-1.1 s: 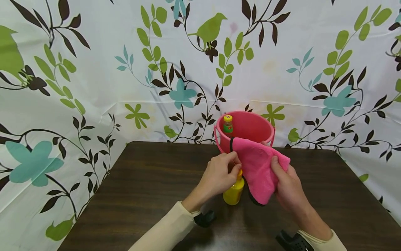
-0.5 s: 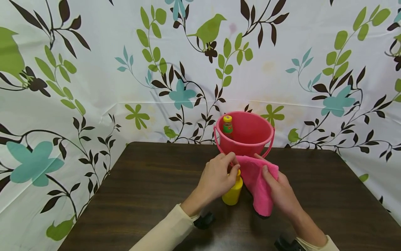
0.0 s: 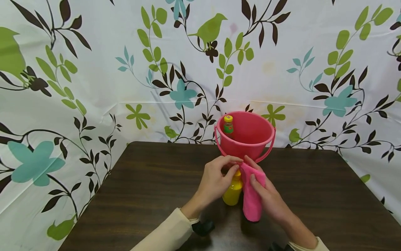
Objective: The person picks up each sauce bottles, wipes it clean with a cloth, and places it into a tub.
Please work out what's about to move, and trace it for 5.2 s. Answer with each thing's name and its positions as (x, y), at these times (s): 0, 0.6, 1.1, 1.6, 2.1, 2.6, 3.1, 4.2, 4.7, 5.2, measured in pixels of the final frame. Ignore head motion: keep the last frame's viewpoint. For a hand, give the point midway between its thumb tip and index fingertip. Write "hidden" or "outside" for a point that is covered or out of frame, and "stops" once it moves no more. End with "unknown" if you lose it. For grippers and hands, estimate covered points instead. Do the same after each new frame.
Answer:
pink cleaning cloth: (252, 192) (239, 191) (241, 193) (243, 198) (243, 202) (243, 204) (245, 201) (253, 167) (259, 175) (256, 185)
right hand: (239, 166) (227, 172) (228, 177) (230, 183) (230, 189) (232, 191) (231, 186) (253, 156) (258, 158) (247, 164)

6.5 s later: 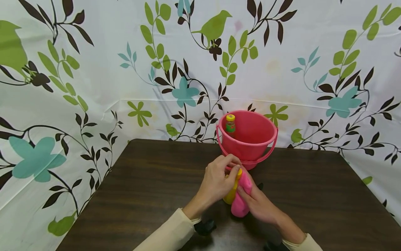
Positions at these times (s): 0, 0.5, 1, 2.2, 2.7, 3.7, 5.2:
pink cleaning cloth: (242, 193) (244, 200) (244, 202) (253, 174) (260, 173) (241, 191) (244, 198)
right hand: (229, 176) (230, 189) (231, 193) (246, 156) (257, 155) (228, 172) (231, 185)

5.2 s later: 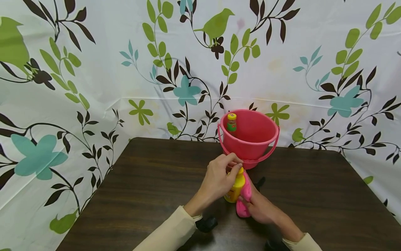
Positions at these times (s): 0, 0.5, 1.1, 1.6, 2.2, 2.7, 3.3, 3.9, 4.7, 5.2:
pink cleaning cloth: (245, 197) (246, 197) (250, 191) (255, 174) (261, 168) (262, 169) (260, 174) (244, 182) (244, 188) (246, 195)
yellow mustard bottle: (235, 188) (235, 188) (236, 188) (236, 188) (236, 188) (237, 188) (236, 189) (229, 195) (231, 193) (236, 189)
right hand: (232, 184) (231, 190) (235, 178) (248, 166) (258, 161) (258, 160) (253, 159) (231, 167) (229, 176) (233, 190)

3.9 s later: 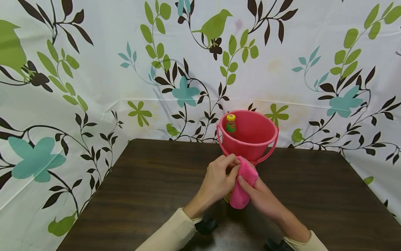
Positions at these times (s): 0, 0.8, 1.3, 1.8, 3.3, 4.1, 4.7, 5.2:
pink cleaning cloth: (243, 183) (243, 189) (246, 196) (246, 199) (256, 171) (254, 187) (242, 186) (243, 191)
yellow mustard bottle: (228, 197) (229, 195) (234, 190) (235, 190) (235, 190) (236, 191) (229, 196) (232, 193)
right hand: (230, 168) (228, 177) (232, 191) (234, 193) (250, 153) (241, 163) (228, 170) (229, 175)

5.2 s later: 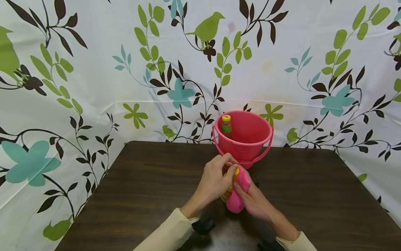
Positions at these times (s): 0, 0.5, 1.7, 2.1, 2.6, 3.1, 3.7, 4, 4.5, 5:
pink cleaning cloth: (239, 190) (242, 197) (246, 197) (247, 188) (251, 176) (253, 171) (250, 188) (243, 191) (237, 189) (239, 194)
right hand: (225, 175) (228, 186) (229, 180) (234, 168) (242, 160) (248, 155) (236, 166) (227, 171) (223, 174) (227, 177)

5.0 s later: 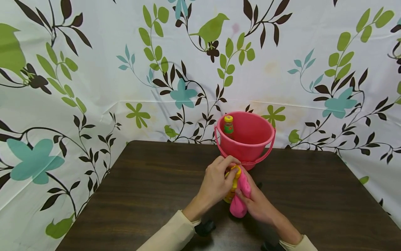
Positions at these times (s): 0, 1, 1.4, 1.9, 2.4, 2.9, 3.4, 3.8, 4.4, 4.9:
pink cleaning cloth: (241, 195) (243, 200) (246, 197) (251, 186) (255, 172) (257, 178) (254, 187) (245, 192) (240, 191) (241, 194)
right hand: (229, 178) (230, 188) (231, 176) (241, 163) (253, 153) (252, 156) (241, 163) (231, 168) (227, 171) (228, 173)

